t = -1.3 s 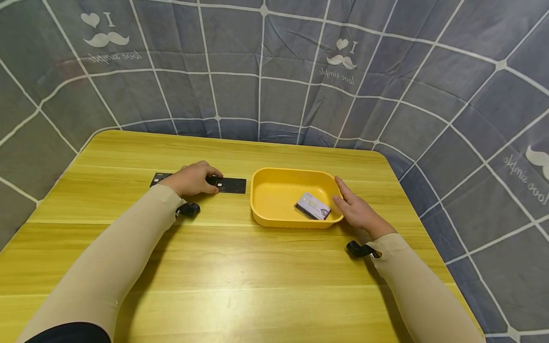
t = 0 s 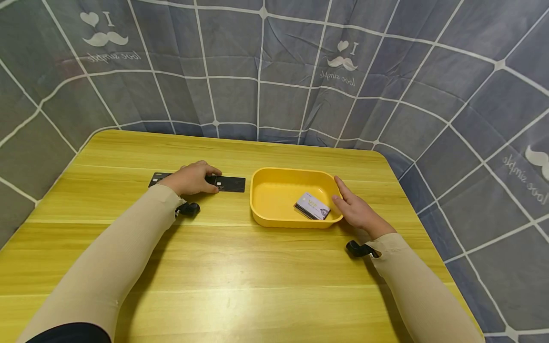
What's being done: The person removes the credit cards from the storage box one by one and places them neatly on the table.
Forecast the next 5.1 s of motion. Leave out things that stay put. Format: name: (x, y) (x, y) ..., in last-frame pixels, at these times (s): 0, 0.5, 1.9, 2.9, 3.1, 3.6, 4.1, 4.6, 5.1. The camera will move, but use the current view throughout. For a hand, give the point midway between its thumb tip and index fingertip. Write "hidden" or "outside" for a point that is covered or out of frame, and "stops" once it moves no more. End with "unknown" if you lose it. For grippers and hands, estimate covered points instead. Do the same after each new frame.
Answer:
left hand: (217, 182) (218, 181) (302, 181) (305, 196) (305, 199) (304, 201) stops

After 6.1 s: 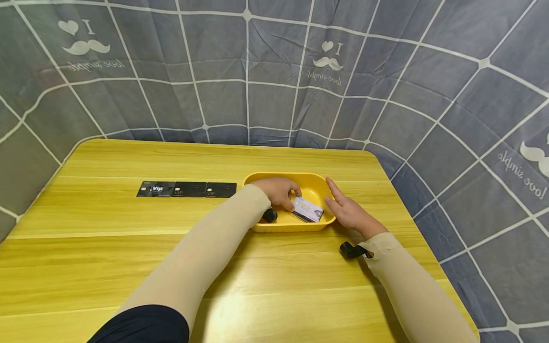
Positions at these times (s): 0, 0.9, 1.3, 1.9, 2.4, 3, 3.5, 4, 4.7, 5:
white VIP card: (308, 210) (309, 207) (309, 206) (308, 201) (300, 187) (259, 175) (216, 177) (184, 185) (152, 204) (143, 210)
left hand: (295, 204) (296, 201) (296, 200) (296, 193) (287, 181) (244, 171) (201, 176) (168, 184) (135, 203) (125, 208)

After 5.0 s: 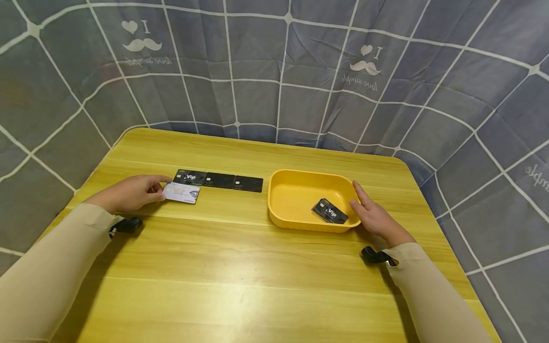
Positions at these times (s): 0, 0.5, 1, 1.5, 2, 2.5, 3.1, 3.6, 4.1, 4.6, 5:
left hand: (166, 189) (165, 191) (166, 193) (168, 193) (168, 193) (168, 193) (168, 192) (171, 187) (212, 173) (284, 174) (310, 181)

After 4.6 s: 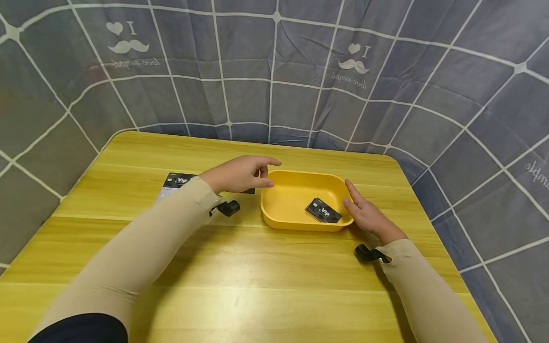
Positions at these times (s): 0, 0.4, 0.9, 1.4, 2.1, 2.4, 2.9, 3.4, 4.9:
left hand: (275, 175) (301, 180) (319, 189) (323, 199) (318, 205) (316, 208) (315, 209) stops

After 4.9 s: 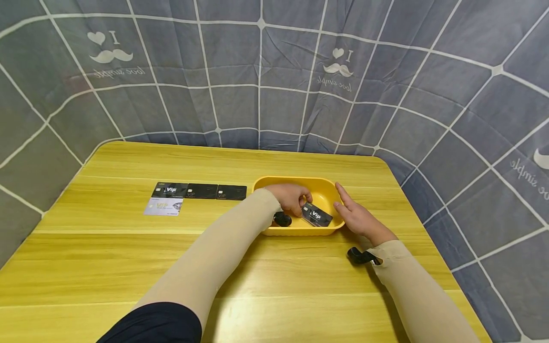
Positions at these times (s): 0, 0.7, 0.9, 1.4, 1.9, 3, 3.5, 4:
black VIP card: (317, 214) (317, 214) (316, 214) (316, 214) (318, 213) (318, 211) (320, 208) (314, 198)
left hand: (303, 211) (303, 210) (303, 210) (303, 208) (304, 207) (307, 206) (309, 201) (302, 192)

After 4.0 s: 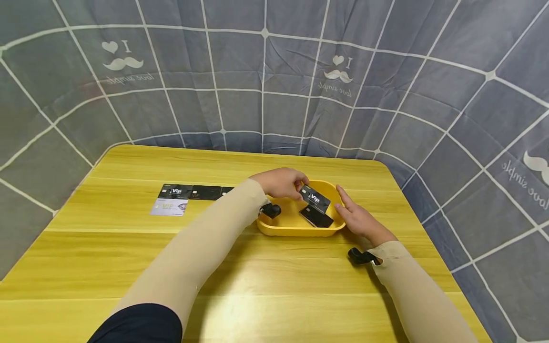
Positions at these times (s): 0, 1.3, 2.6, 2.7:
black VIP card: (315, 198) (235, 183) (203, 206) hidden
left hand: (303, 193) (220, 183) (191, 206) unknown

